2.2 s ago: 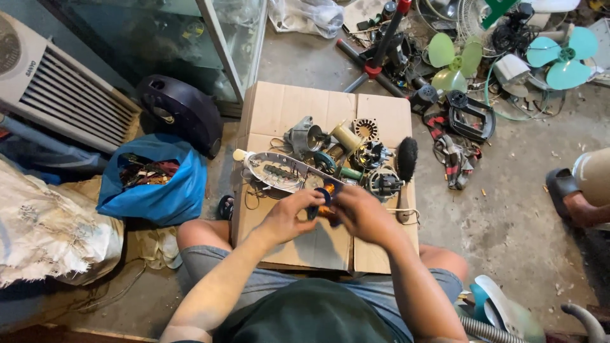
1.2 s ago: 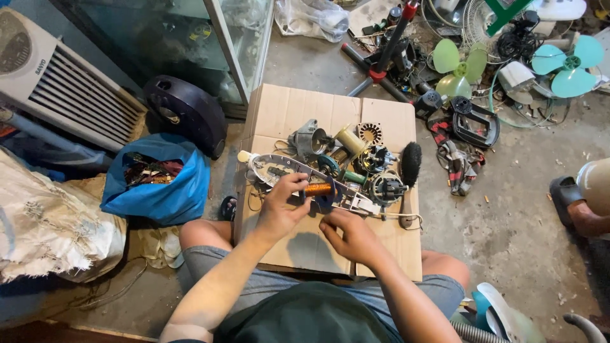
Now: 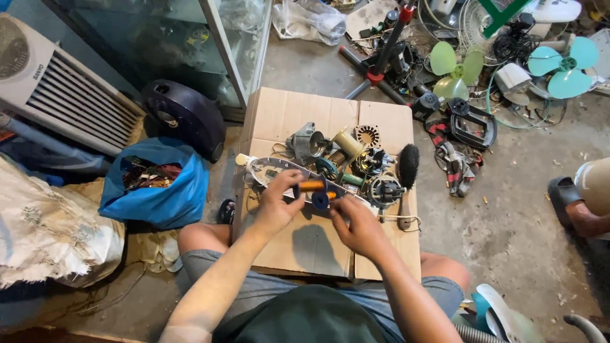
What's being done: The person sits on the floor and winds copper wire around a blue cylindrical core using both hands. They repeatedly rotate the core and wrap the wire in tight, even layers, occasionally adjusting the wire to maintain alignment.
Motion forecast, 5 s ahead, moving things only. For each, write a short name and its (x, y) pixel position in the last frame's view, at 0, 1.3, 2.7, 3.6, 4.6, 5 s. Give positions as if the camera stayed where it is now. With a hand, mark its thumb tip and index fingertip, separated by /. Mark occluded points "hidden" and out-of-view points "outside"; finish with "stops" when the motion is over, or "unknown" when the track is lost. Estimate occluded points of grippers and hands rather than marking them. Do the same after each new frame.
blue spool of copper wire: (310, 186) (315, 203) (320, 220) (317, 207) (312, 196) (303, 188)
left hand: (306, 195)/(304, 178) (310, 211)/(308, 185) (308, 228)/(311, 200) (311, 214)/(308, 194) (306, 204)/(304, 189) (302, 197)/(291, 177)
right hand: (330, 215)/(330, 211) (339, 200)/(335, 199) (338, 205)/(337, 202) (334, 205)/(334, 200) (336, 210)/(337, 205) (326, 222)/(327, 219)

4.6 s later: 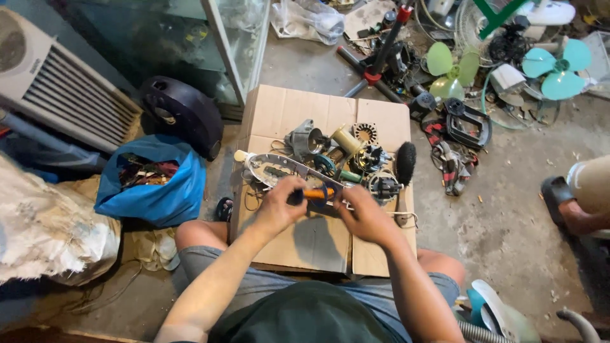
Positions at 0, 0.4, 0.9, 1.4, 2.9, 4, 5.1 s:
blue spool of copper wire: (315, 193) (306, 185) (310, 185) (309, 181) (309, 192) (310, 200) (310, 206)
left hand: (308, 201)/(307, 186) (305, 194)/(294, 174) (306, 194)/(298, 173) (306, 192)/(292, 172) (306, 201)/(301, 182) (304, 205)/(303, 185) (305, 214)/(304, 189)
right hand: (338, 208)/(339, 202) (328, 219)/(329, 216) (327, 218)/(327, 216) (328, 218)/(326, 214) (332, 198)/(333, 198) (333, 194)/(328, 193) (337, 195)/(334, 197)

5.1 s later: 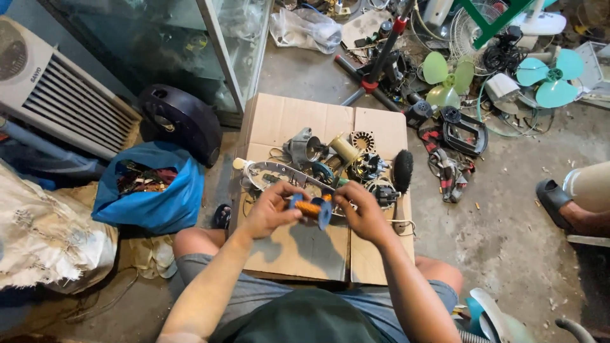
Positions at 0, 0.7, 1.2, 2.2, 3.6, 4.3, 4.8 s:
blue spool of copper wire: (310, 209) (306, 191) (301, 186) (320, 219) (308, 192) (317, 206) (304, 186)
left hand: (304, 217)/(304, 192) (304, 199)/(292, 181) (296, 193)/(285, 179) (313, 227)/(312, 201) (304, 202)/(294, 182) (312, 215)/(310, 193) (301, 195)/(297, 175)
right hand: (336, 198)/(333, 200) (327, 218)/(327, 216) (326, 217)/(325, 217) (339, 210)/(334, 210) (325, 219)/(325, 220) (335, 209)/(335, 206) (331, 212)/(331, 212)

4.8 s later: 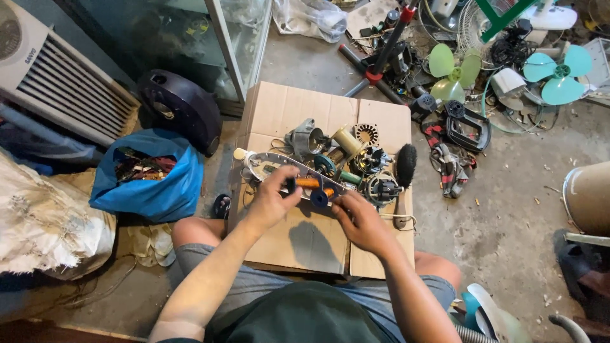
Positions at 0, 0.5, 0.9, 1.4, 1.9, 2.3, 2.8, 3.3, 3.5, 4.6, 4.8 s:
blue spool of copper wire: (306, 182) (313, 192) (309, 181) (314, 190) (322, 199) (320, 202) (316, 201) (317, 197) (319, 198) (302, 177) (305, 182)
left hand: (303, 191)/(298, 171) (308, 198)/(307, 176) (306, 188)/(300, 170) (309, 199)/(304, 175) (316, 208)/(314, 184) (316, 210)/(316, 190) (313, 211)/(315, 193) (311, 205)/(313, 189) (317, 206)/(315, 184) (297, 183)/(289, 165) (302, 190)/(301, 174)
right hand: (333, 209)/(333, 209) (328, 216)/(329, 215) (328, 201)/(327, 202) (334, 194)/(329, 190) (339, 187)/(333, 187) (338, 200)/(334, 194) (328, 208)/(324, 204) (329, 209)/(329, 205) (338, 184)/(337, 185) (330, 203)/(327, 201) (329, 217)/(328, 211)

